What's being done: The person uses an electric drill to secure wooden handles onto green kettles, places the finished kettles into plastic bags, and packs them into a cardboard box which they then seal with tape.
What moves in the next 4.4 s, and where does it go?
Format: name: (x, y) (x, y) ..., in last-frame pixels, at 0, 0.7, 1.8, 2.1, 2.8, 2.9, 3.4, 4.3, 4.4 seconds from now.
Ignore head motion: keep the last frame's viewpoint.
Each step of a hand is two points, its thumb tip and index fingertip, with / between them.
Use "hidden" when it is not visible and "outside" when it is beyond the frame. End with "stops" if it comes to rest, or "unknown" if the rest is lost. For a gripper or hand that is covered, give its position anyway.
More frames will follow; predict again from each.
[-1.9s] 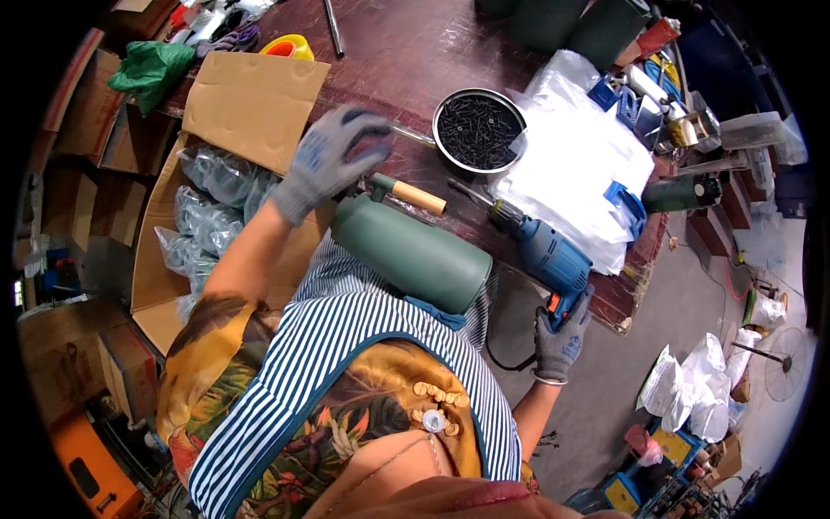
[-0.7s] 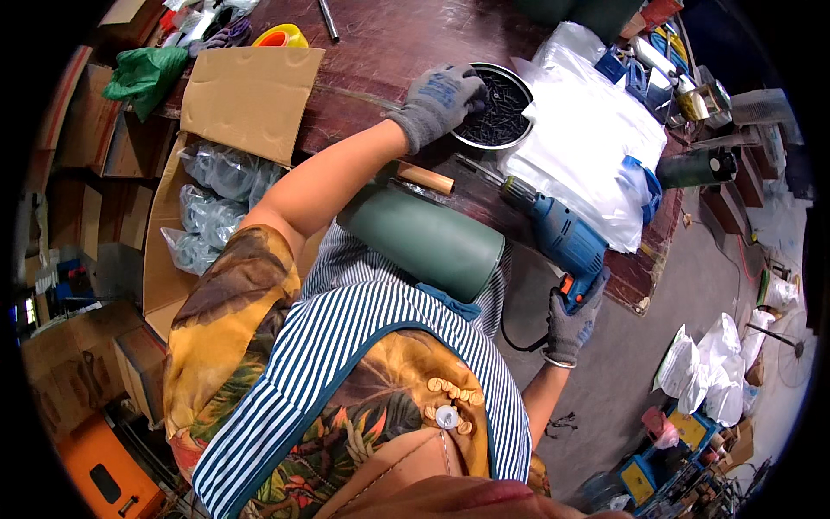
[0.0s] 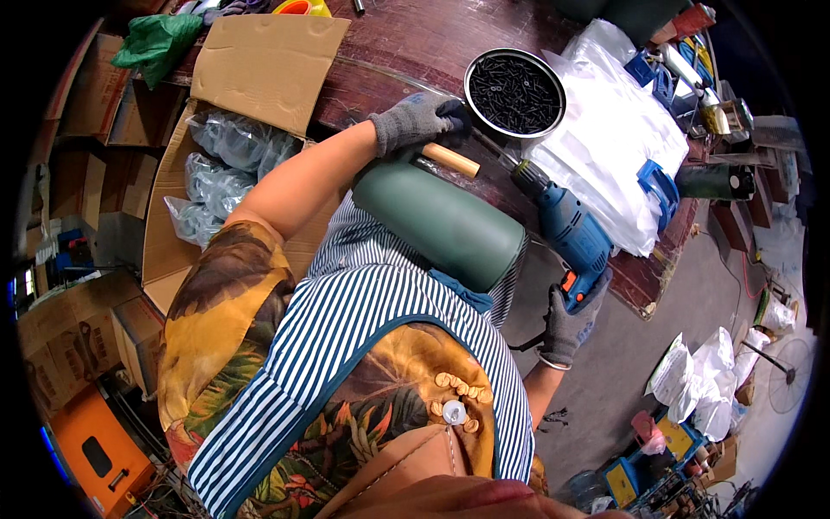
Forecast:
green kettle with wooden handle: (440, 221) (440, 221) (426, 219) (426, 218) (431, 198) (430, 194) (437, 224) (450, 205) (450, 205)
blue electric drill: (572, 230) (572, 228) (587, 252) (585, 250) (565, 229) (564, 228) (573, 228) (625, 269) (625, 269)
black screw: hidden (466, 130) (475, 174) (468, 176) hidden hidden hidden hidden hidden
left hand: (458, 125)/(463, 123) (457, 123)/(461, 115) (419, 166)/(431, 141) (421, 164)/(430, 143) (429, 112)/(446, 127) (432, 116)/(446, 129) (434, 179)/(443, 145) (575, 126)/(621, 79) (570, 85)/(601, 34)
right hand: (557, 289)/(608, 272) (559, 290)/(609, 271) (582, 308)/(623, 287) (580, 307)/(622, 285) (573, 286)/(614, 253) (572, 287)/(613, 254) (573, 280)/(622, 256) (582, 83)/(599, 57) (587, 74)/(597, 55)

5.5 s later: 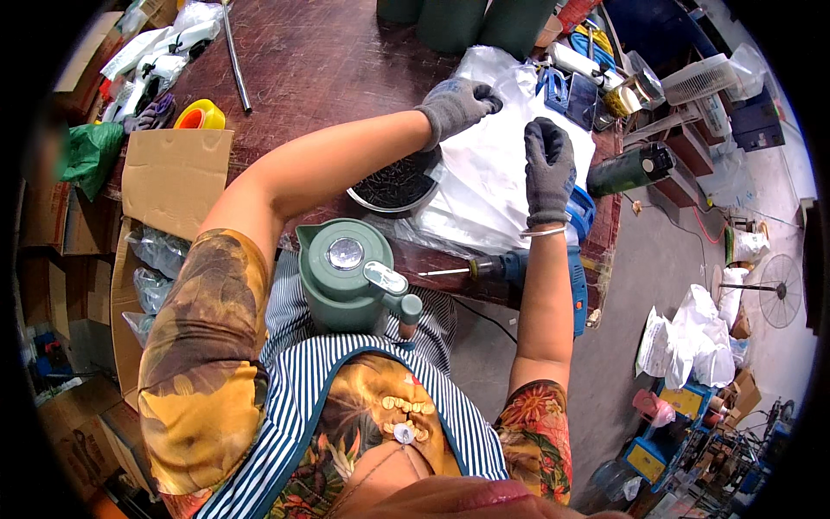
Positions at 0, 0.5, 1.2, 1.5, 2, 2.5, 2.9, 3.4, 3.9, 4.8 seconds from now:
green kettle with wooden handle: (350, 275) (350, 275) (350, 275) (372, 267) (272, 330) (153, 391) (146, 395) (146, 395) hidden hidden
clear plastic bag: (503, 153) (508, 165) (342, 236) (365, 265) (264, 328) (148, 395) (143, 395) (143, 395) hidden hidden
cardboard box of bagged kettles: (158, 259) (158, 259) (158, 259) (158, 259) (158, 259) (158, 259) (158, 259) (176, 359) (192, 347) (214, 390)
left hand: (505, 109)/(493, 105) (527, 134)/(510, 124) (298, 283)/(300, 258) (290, 317)/(304, 285) (253, 309)/(266, 285) (177, 363)/(178, 362) (166, 435)/(155, 440) (188, 447)/(181, 443) (177, 434)/(176, 429) (223, 475)/(237, 470)
right hand: (531, 134)/(538, 130) (548, 154)/(549, 145) (439, 314)/(443, 298) (402, 370)/(400, 354) (424, 342)/(419, 322) (353, 322)/(340, 306) (337, 304)/(322, 289) (263, 205)/(276, 169) (242, 292)/(229, 268) (279, 224)/(269, 204)

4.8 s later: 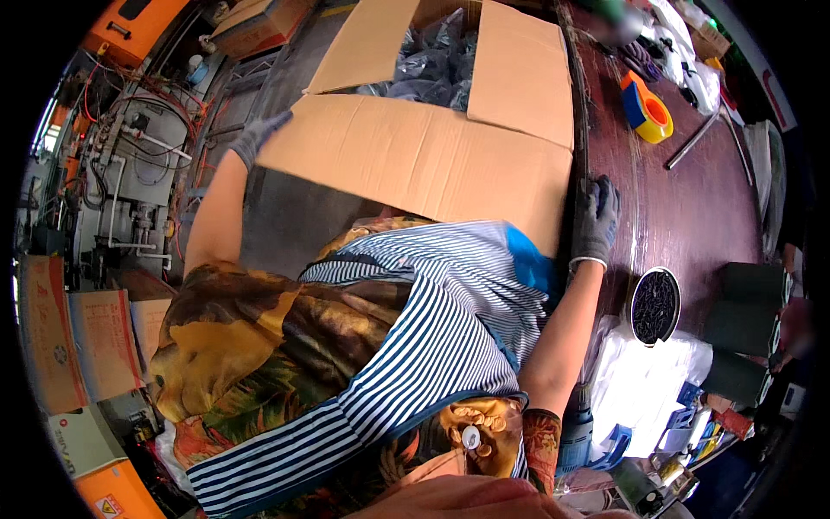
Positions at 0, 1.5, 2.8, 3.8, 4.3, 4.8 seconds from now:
cardboard box of bagged kettles: (434, 110) (458, 79) (463, 78) (462, 60) (463, 63) (450, 41)
orange and blue tape dispenser: (646, 110) (646, 110) (646, 110) (646, 110) (646, 110) (647, 141)
left hand: (286, 108)/(289, 125) (368, 3)/(359, 4) (478, 14)/(473, 1) (480, 36)/(471, 13) (483, 44)/(474, 18) (474, 83)/(463, 53)
right hand: (594, 190)/(605, 179) (461, 127)/(475, 96) (456, 149)/(459, 96) (549, 112)/(573, 132) (579, 106)/(598, 114) (630, 155)/(656, 145)

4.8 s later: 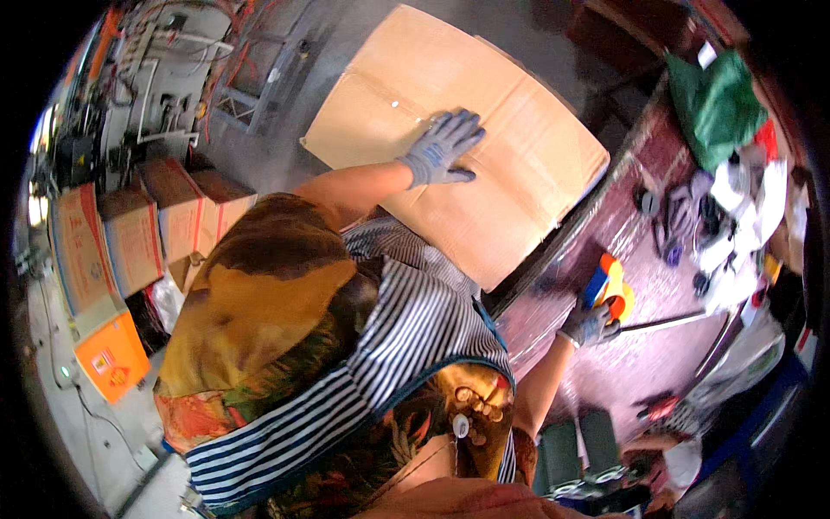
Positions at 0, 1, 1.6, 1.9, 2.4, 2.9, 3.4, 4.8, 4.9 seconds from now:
cardboard box of bagged kettles: (456, 140) (373, 103) (373, 103) (373, 103) (373, 103) (416, 118) (425, 88) (475, 135) (475, 135)
orange and blue tape dispenser: (610, 291) (448, 138) (448, 138) (437, 133) (444, 129) (426, 123) (438, 83) (554, 279) (550, 276)
left hand: (471, 174)/(480, 132) (412, 173)/(421, 156) (406, 105)/(424, 108) (414, 107)/(419, 110) (382, 85)/(374, 84) (311, 147)/(333, 142) (366, 23)/(358, 25) (592, 165)/(600, 140) (591, 163)/(600, 140)
right hand: (584, 290)/(614, 300) (454, 156)/(461, 144) (454, 158)/(463, 142) (441, 151)/(454, 138) (446, 147)/(462, 138) (432, 135)/(449, 131) (435, 94)/(459, 98) (546, 291)/(567, 296) (541, 285)/(562, 293)

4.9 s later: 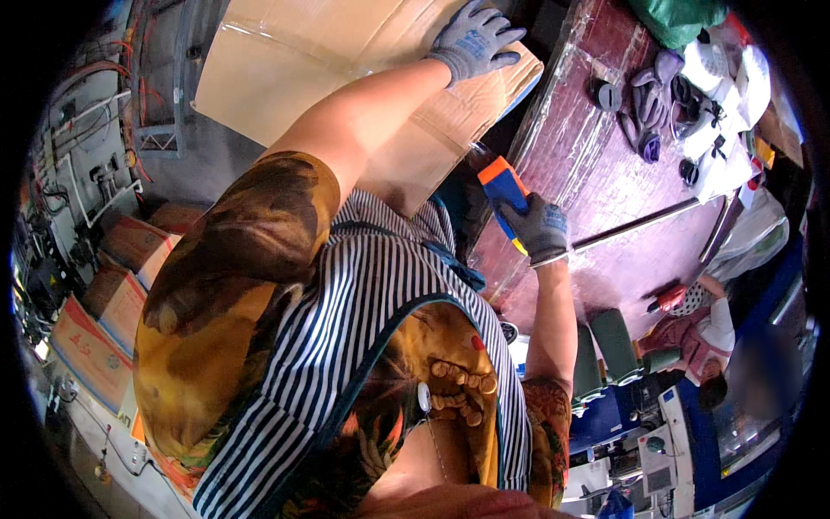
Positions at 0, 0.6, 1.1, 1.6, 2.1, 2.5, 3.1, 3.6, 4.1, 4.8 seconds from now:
cardboard box of bagged kettles: (370, 78) (370, 78) (370, 78) (370, 78) (351, 61) (294, 48) (154, 11) hidden hidden hidden
orange and blue tape dispenser: (506, 195) (494, 174) (496, 183) (603, 230) (584, 254) stops
left hand: (519, 61)/(522, 33) (472, 143)/(486, 136) (466, 141)/(494, 141) (465, 167)/(486, 158) outside/(253, 1) (239, 4)/(243, 2) (91, 67)/(100, 66) unknown
right hand: (497, 207)/(526, 208) (457, 178)/(483, 169) (447, 163)/(467, 174) (574, 215)/(606, 232) (484, 130)/(485, 136) (419, 127)/(441, 141) outside unknown

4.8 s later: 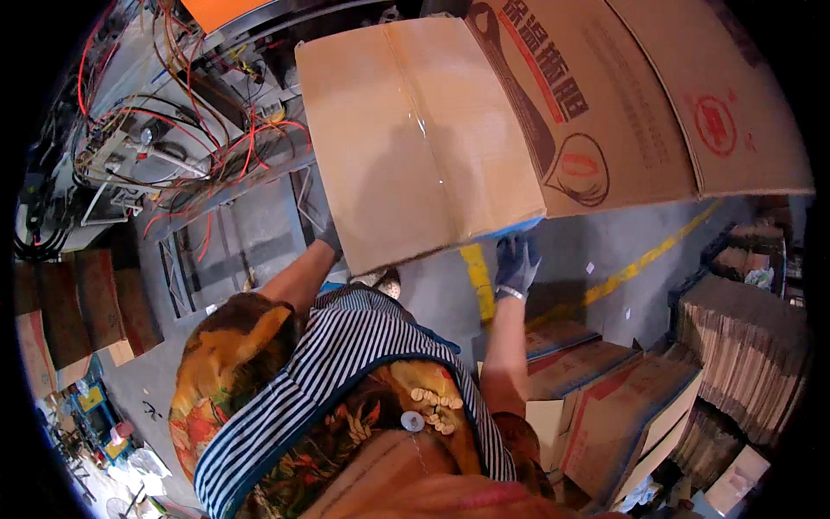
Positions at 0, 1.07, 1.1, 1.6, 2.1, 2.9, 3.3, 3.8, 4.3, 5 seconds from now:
empty cardboard box: (625, 422) (637, 438) (637, 439) (601, 464) (416, 502) outside (326, 517) (340, 513) (345, 518) (349, 518)
left hand: (350, 193)/(370, 202) (347, 273)/(344, 276) (347, 279)/(344, 282) (418, 337)/(421, 324) (418, 455)/(414, 457) (308, 510)/(323, 517) (297, 512)/(307, 515) (376, 517)/(387, 509) outside (304, 513)/(317, 518)
right hand: (526, 239)/(523, 231) (632, 458)/(646, 461) (632, 460)/(648, 463) (589, 484)/(603, 486) outside outside outside/(276, 511) (285, 504)/(280, 496) (297, 503)/(298, 501) (245, 487)/(244, 484)

